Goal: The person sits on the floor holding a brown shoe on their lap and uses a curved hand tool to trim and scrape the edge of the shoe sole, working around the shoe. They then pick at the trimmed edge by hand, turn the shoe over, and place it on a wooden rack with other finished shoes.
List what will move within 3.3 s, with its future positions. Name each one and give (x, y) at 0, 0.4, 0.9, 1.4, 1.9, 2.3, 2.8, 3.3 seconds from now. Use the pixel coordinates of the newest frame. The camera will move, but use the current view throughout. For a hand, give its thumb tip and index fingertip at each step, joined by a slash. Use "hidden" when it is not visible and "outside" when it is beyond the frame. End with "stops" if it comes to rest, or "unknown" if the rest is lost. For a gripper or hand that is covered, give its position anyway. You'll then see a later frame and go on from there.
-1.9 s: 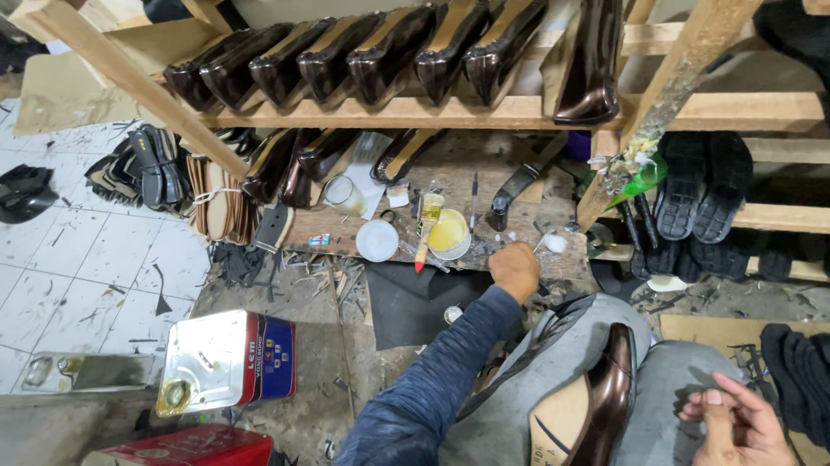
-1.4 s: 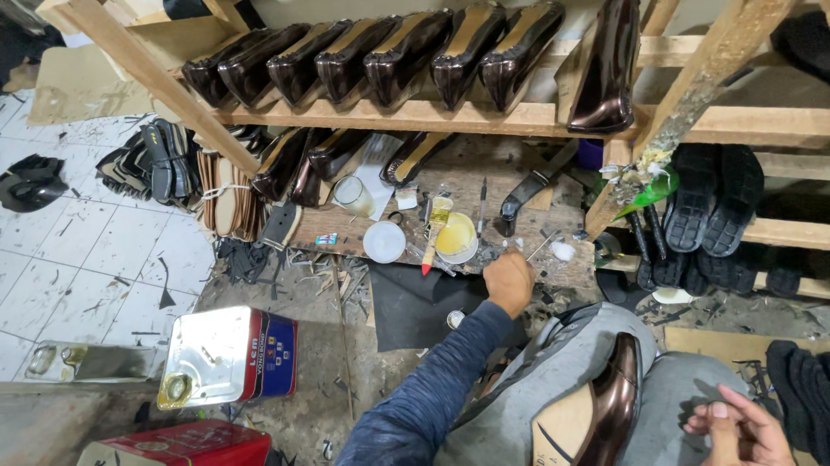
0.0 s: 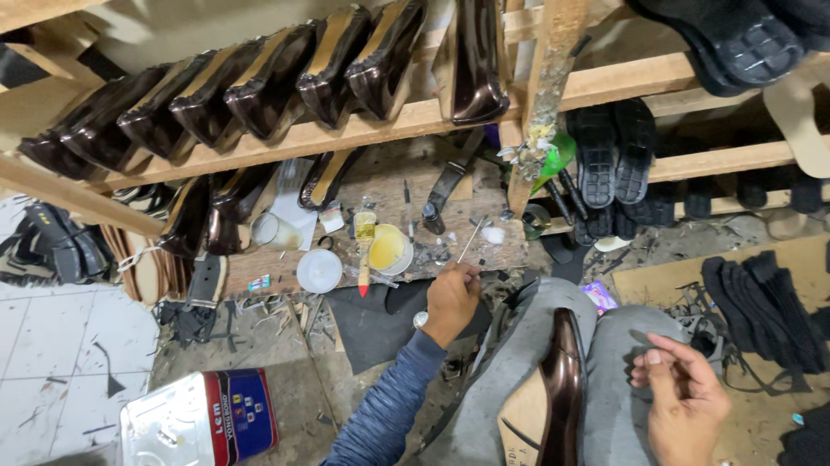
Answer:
small metal nail: hidden hidden hidden hidden hidden (572, 357) (578, 368) (595, 330)
left hand: (478, 275)/(478, 268) (444, 295)/(446, 287) (371, 179)/(364, 169) (372, 186)/(367, 183) (424, 214)/(416, 206) (559, 361)/(559, 351) (549, 353)/(549, 334) (440, 285)/(384, 267)
right hand: (653, 355)/(654, 340) (652, 347)/(656, 341) (645, 347)/(646, 336) (651, 352)/(653, 344) (655, 349)/(654, 338) (582, 372)/(576, 343) (595, 372)/(595, 361) (609, 338)/(604, 333)

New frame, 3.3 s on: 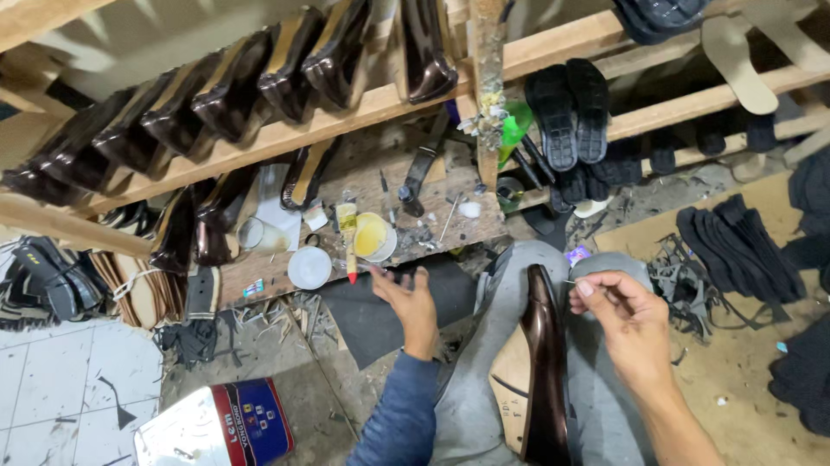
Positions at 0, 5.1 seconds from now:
right hand: (584, 287)/(580, 284) (613, 335)/(610, 289)

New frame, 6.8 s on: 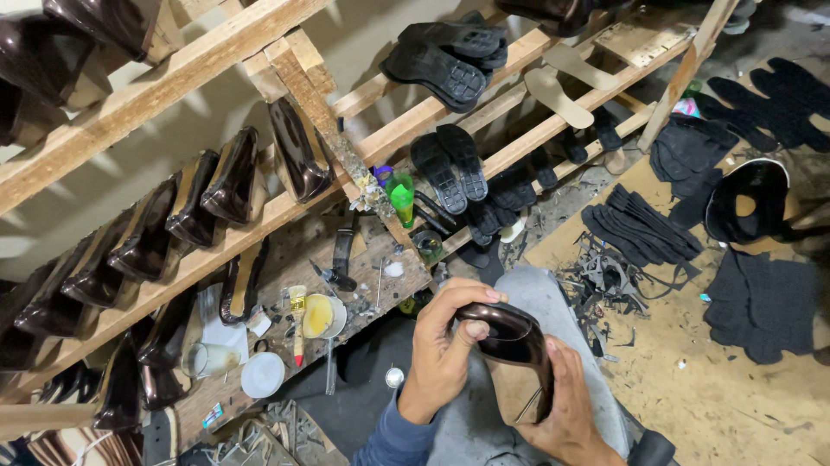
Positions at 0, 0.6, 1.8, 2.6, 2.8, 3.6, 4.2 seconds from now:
glossy brown shoe on a wooden last: (514, 360) (499, 336) (503, 373) (486, 378) (471, 369) (441, 355) (445, 338)
left hand: (488, 323)/(494, 299) (455, 303)/(475, 283) (423, 334)/(450, 308) (397, 347)/(420, 318) (405, 348)/(402, 292) (352, 327)/(387, 278) (356, 336)/(387, 294)
right hand: (510, 402)/(554, 341) (509, 423)/(544, 342) (535, 421)/(531, 403) (528, 425)/(510, 409) (522, 418)/(493, 402) (566, 378)/(566, 350) (513, 384)/(518, 328)

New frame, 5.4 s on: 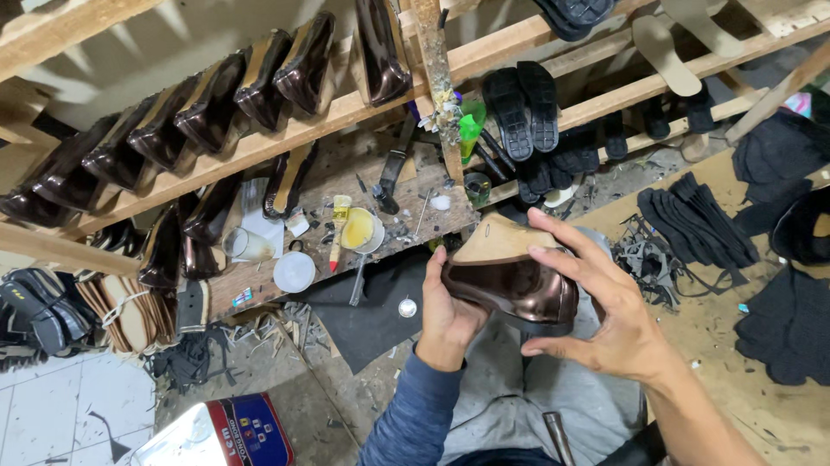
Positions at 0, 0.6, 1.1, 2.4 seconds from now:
glossy brown shoe on a wooden last: (508, 274) (508, 269) (511, 258) (762, 12)
stack of black rubber soles: (573, 13) (573, 13) (573, 13) outside
left hand: (440, 248)/(480, 239) (424, 248)/(455, 237) (431, 233)/(432, 216) outside
right hand: (525, 353)/(531, 251) (548, 342)/(552, 232) (575, 304)/(570, 226) (760, 68)/(795, 25)

